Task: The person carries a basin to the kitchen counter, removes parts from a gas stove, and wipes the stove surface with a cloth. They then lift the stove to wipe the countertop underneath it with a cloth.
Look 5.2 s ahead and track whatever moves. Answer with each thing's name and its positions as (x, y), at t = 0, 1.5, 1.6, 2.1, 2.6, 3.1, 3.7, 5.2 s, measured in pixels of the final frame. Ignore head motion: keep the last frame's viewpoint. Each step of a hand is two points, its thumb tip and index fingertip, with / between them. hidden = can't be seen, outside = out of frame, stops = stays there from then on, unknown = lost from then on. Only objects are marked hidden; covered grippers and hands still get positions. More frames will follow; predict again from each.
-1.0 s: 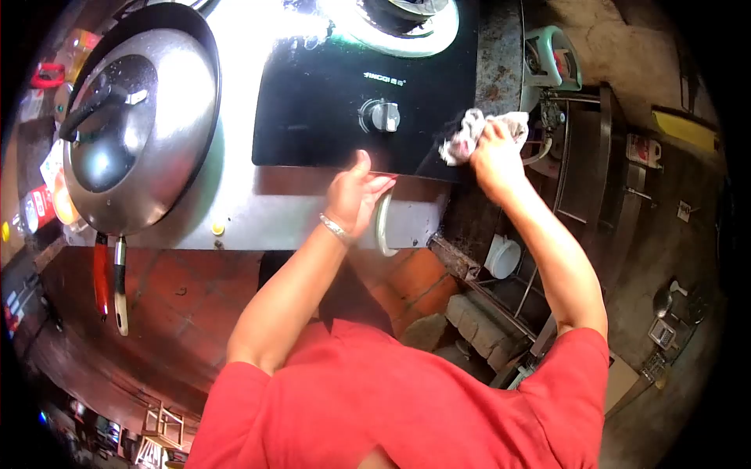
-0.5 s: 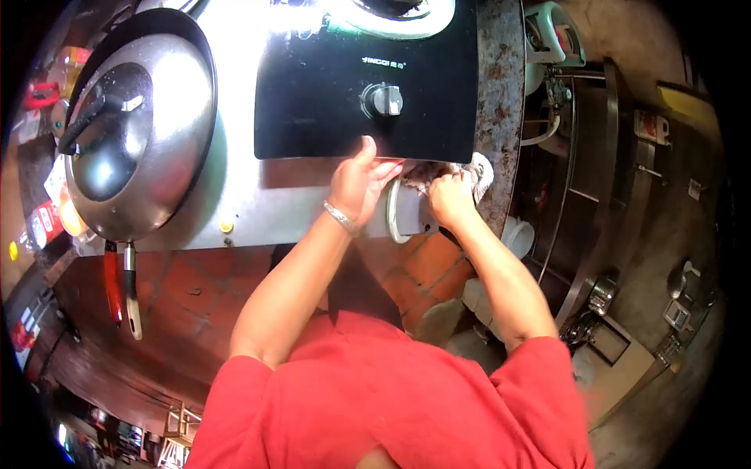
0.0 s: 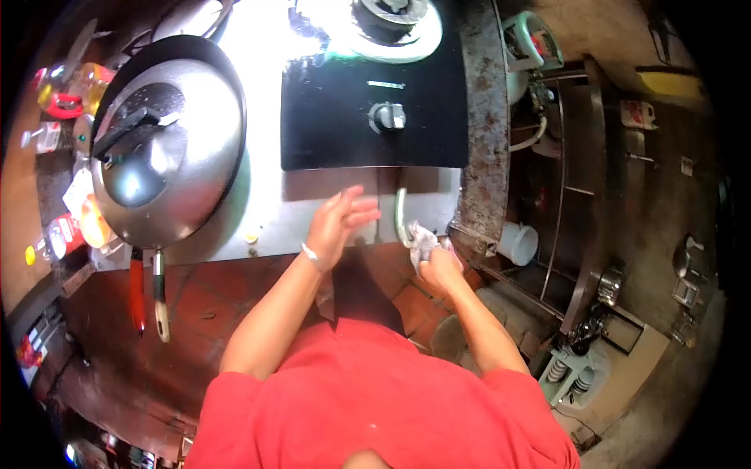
gray-white cleaning cloth: (424, 243) (270, 243) (296, 247) (324, 236) (326, 234) (328, 233) (323, 241) (323, 241)
stacked woks with steel lid: (167, 143) (167, 143) (167, 143) (165, 146) (164, 170) (199, 163) (181, 214) (168, 181)
black pan support ring: (185, 23) (185, 23) (185, 23) (185, 23) (185, 23) (185, 23) (185, 23) (187, 6)
left hand: (343, 188)/(359, 189) (141, 288)/(131, 280) (148, 274)/(138, 262) (178, 270)/(170, 266) (207, 305)/(199, 300) (227, 328)/(220, 324) (244, 353)/(238, 343) (223, 307)/(208, 289)
right hand: (419, 244)/(425, 241) (303, 248)/(289, 231) (331, 251)/(319, 234) (346, 240)/(345, 217) (344, 234)/(342, 216) (341, 234)/(341, 213) (325, 175)/(318, 160) (258, 18)/(252, 23)

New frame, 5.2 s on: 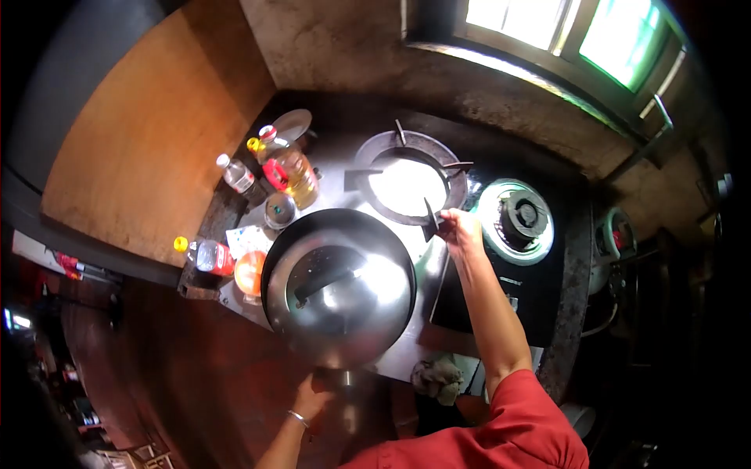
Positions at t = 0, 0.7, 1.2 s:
stacked woks with steel lid: (338, 288) (349, 263) (349, 263)
black pan support ring: (408, 178) (431, 340) (414, 383)
left hand: (336, 393)/(329, 376) (308, 355)/(319, 335) (358, 374)/(360, 356)
right hand: (449, 211)/(444, 213) (469, 380)/(461, 371) (457, 411)/(450, 403)

